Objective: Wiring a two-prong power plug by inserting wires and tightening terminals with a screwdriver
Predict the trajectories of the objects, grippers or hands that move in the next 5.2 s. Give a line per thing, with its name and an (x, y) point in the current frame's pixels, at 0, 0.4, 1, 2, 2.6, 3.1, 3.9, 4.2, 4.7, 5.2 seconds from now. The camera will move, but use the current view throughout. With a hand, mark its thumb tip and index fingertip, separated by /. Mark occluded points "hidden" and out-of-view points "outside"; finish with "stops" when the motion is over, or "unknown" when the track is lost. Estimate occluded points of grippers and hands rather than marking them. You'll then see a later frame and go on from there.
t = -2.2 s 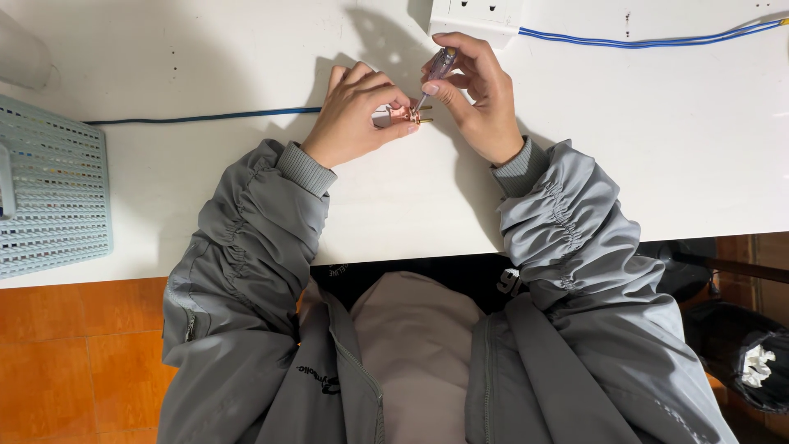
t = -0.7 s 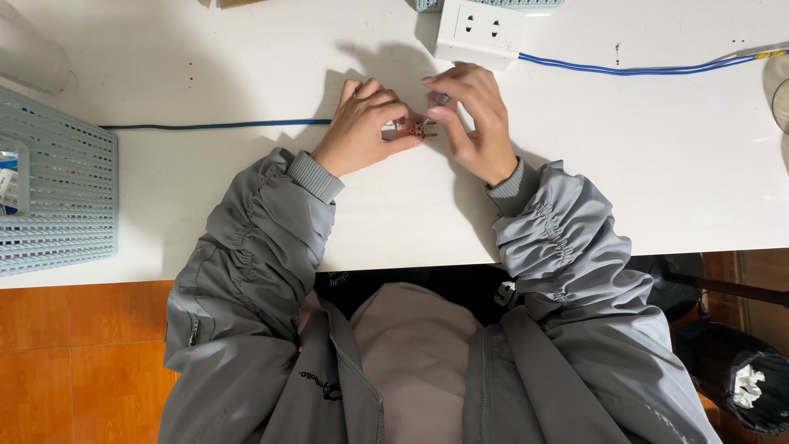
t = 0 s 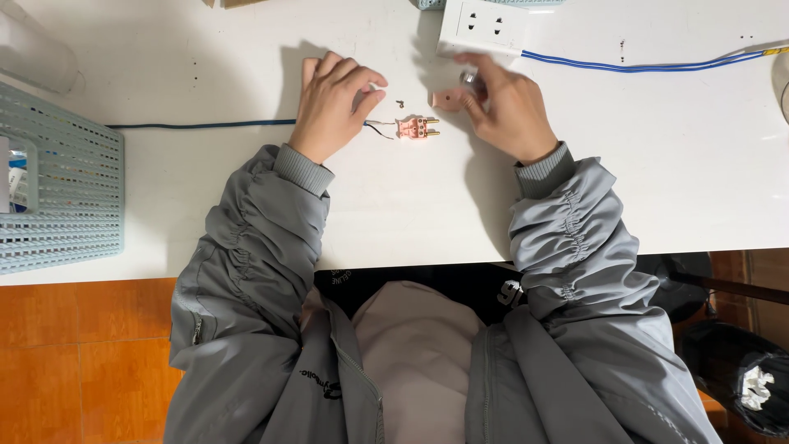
clear-handled screwdriver: (470, 78) (456, 99) (441, 116) (441, 115) (447, 106) (435, 100) (417, 96) (442, 82) (443, 91) (480, 74)
pink two-prong plug body: (414, 127) (414, 127) (415, 130) (413, 118) (414, 106) (362, 36) (371, 36) (398, 58) (414, 73) (403, 71)
pink plug cover: (445, 99) (430, 103) (415, 125) (414, 115) (414, 103) (366, 34) (372, 38) (398, 60) (415, 75) (404, 72)
small metal screw: (399, 104) (399, 104) (399, 104) (399, 104) (399, 104) (399, 104) (396, 101) (414, 75) (410, 74) (406, 74)
left hand: (383, 92)/(382, 89) (395, 98)/(395, 106) (399, 107)/(389, 106) (410, 112)/(412, 96) (416, 111)/(424, 84) (362, 55)/(354, 29) (372, 57)/(373, 37) (401, 78)/(399, 56) (409, 86)/(416, 74) (392, 77)/(399, 67)
right hand: (465, 94)/(458, 60) (431, 120)/(435, 93) (422, 137)/(428, 113) (413, 130)/(417, 100) (418, 123)/(427, 91) (412, 105)/(419, 90) (410, 100)/(406, 99) (419, 81)/(425, 74) (421, 92)/(429, 84) (471, 64)/(461, 61)

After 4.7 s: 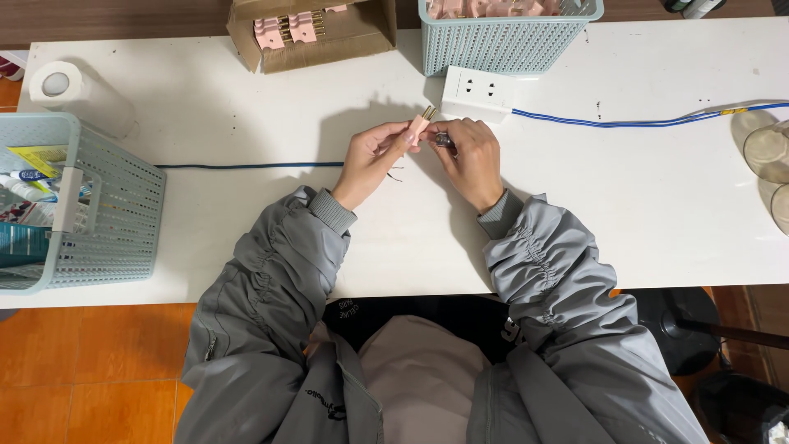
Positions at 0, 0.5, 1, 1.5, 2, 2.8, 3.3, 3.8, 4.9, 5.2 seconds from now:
clear-handled screwdriver: (444, 139) (475, 125) (443, 131) (446, 137) (445, 135) (445, 136) (445, 136) (444, 134) (432, 144) (428, 150)
pink two-prong plug body: (419, 125) (410, 123) (391, 111) (394, 112) (403, 116) (407, 119) (406, 119) (404, 119) (398, 122) (397, 123)
pink plug cover: (420, 126) (411, 124) (392, 112) (395, 113) (405, 117) (409, 122) (408, 121) (406, 120) (399, 122) (398, 123)
small metal screw: (416, 125) (413, 125) (396, 114) (397, 115) hidden hidden hidden hidden hidden hidden
left hand: (415, 135)/(421, 125) (401, 127)/(407, 119) (384, 114)/(390, 108) (386, 116)/(393, 110) (403, 130)/(395, 119) (406, 135)/(397, 126) (406, 135)/(397, 125) (405, 133)/(396, 124) (395, 129)/(392, 128) (392, 130)/(388, 129)
right hand: (425, 139)/(432, 134) (466, 117)/(458, 115) (444, 138)/(448, 125) (443, 142)/(444, 130) (434, 145)/(449, 125) (433, 144)/(445, 129) (440, 141)/(450, 135) (440, 138)/(446, 132) (432, 148)/(434, 153) (429, 152)/(423, 166)

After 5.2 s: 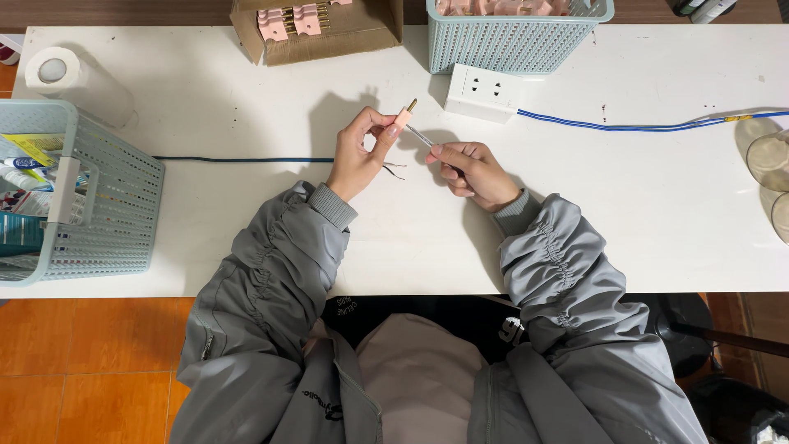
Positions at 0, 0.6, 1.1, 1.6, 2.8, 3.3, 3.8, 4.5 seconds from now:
clear-handled screwdriver: (433, 147) (452, 137) stops
pink two-prong plug body: (403, 118) (406, 119) (353, 77) hidden hidden hidden hidden hidden
pink plug cover: (404, 118) (406, 118) (352, 76) hidden hidden hidden hidden hidden
blue cable with stripped ends: (274, 159) (274, 159) (274, 159) (274, 159) (274, 159) (274, 159) (257, 145) (269, 140)
left hand: (398, 126)/(394, 125) (402, 129)/(394, 111) (348, 100)/(331, 66) (346, 99)/(343, 72) (347, 106)/(347, 87) (362, 144)/(360, 139) (347, 138)/(344, 127) (401, 139)/(394, 103)
right hand: (435, 149)/(428, 163) (454, 125)/(455, 111) (360, 74)/(359, 73) (348, 8)/(361, 4) unknown

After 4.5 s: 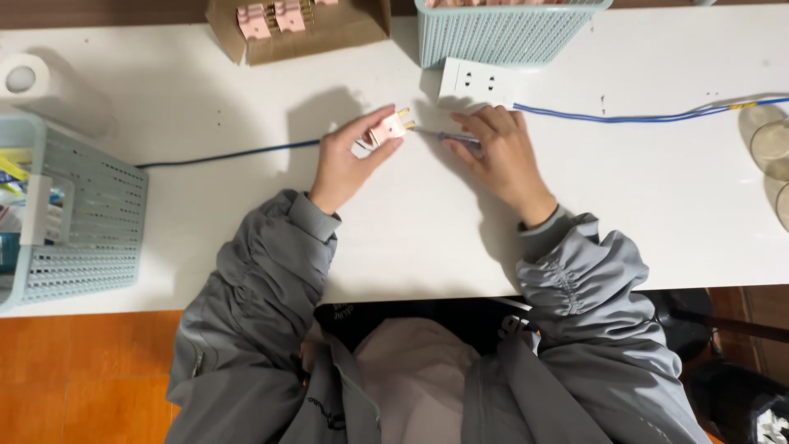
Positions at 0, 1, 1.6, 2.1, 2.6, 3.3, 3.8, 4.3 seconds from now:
clear-handled screwdriver: (451, 137) (458, 138) (441, 148) (426, 149) stops
pink two-prong plug body: (388, 128) (417, 164) stops
pink plug cover: (388, 126) (417, 163) stops
left hand: (399, 145)/(390, 107) (420, 172)/(419, 156) (423, 176)/(417, 157) (422, 176)/(413, 161) (422, 184)/(415, 162) stops
right hand: (448, 145)/(453, 119) (457, 140)/(468, 98) (427, 153)/(434, 125) (411, 150)/(405, 136) (422, 155)/(416, 135) (424, 157)/(413, 134) stops

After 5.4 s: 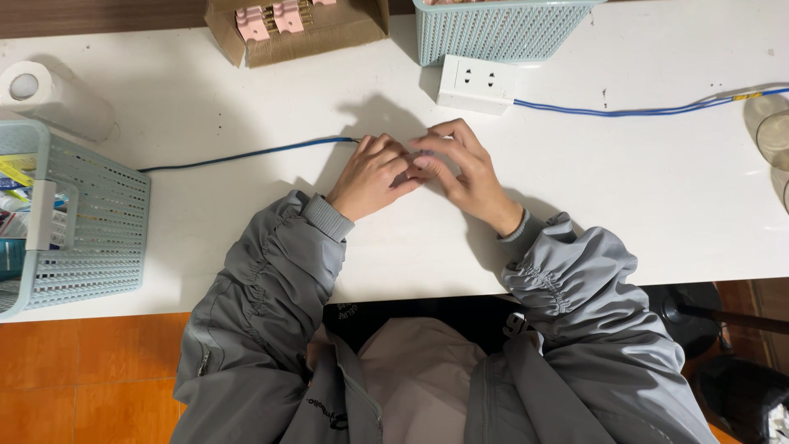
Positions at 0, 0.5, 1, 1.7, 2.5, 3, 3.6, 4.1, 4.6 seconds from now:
clear-handled screwdriver: (424, 154) (427, 150) (467, 127) (449, 187) (463, 157) (451, 171) (453, 168) (463, 157) (481, 118)
pink two-prong plug body: (417, 171) (415, 170) (422, 161) (381, 122) (408, 148) (420, 174) stops
pink plug cover: (417, 170) (415, 169) (420, 161) (380, 122) (408, 147) (419, 171) (418, 171) (425, 152) (450, 136)
left hand: (421, 182)/(417, 160) (419, 180)/(410, 163) (417, 169)/(415, 157) (365, 114)/(373, 98) (398, 138)/(405, 126) (394, 137)/(396, 125) (408, 193)/(406, 157) (410, 180)/(407, 145) (425, 179)/(418, 152)
right hand: (422, 159)/(415, 139) (424, 155)/(417, 133) (468, 132)/(468, 107) (427, 180)/(416, 173) (427, 162)/(428, 132) (426, 184)/(431, 162) (425, 182)/(425, 161) (432, 167)/(431, 143) (461, 130)/(469, 96)

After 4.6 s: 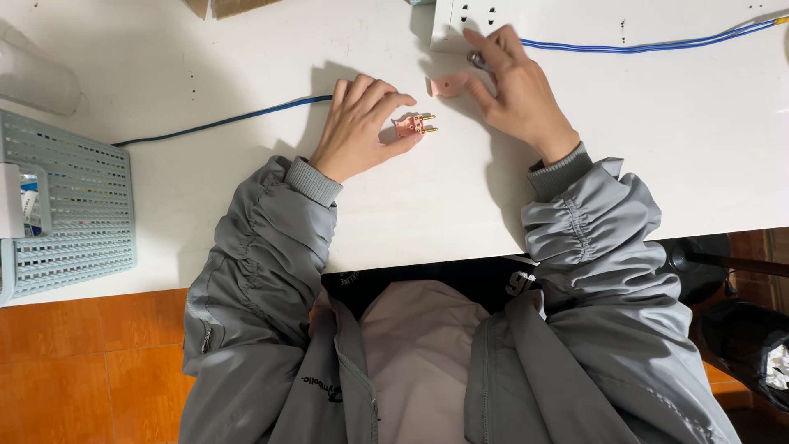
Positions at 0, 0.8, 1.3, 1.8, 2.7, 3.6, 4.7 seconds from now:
clear-handled screwdriver: (478, 60) (439, 87) (439, 89) (433, 95) (432, 96) (481, 42) (452, 59)
pink plug cover: (445, 85) hidden hidden hidden hidden (428, 88) (428, 88)
left hand: (418, 135)/(410, 105) (419, 130)/(407, 118) (421, 128)/(407, 119) (419, 131)/(401, 122) (419, 133)/(402, 120) (415, 103)/(410, 78) (378, 105)/(376, 105)
right hand: (456, 77)/(465, 34) (434, 90)/(437, 63) (437, 89)/(436, 55) (434, 93)/(423, 69) (432, 96)/(425, 55) (481, 38)/(496, 30) (424, 93)/(424, 87)

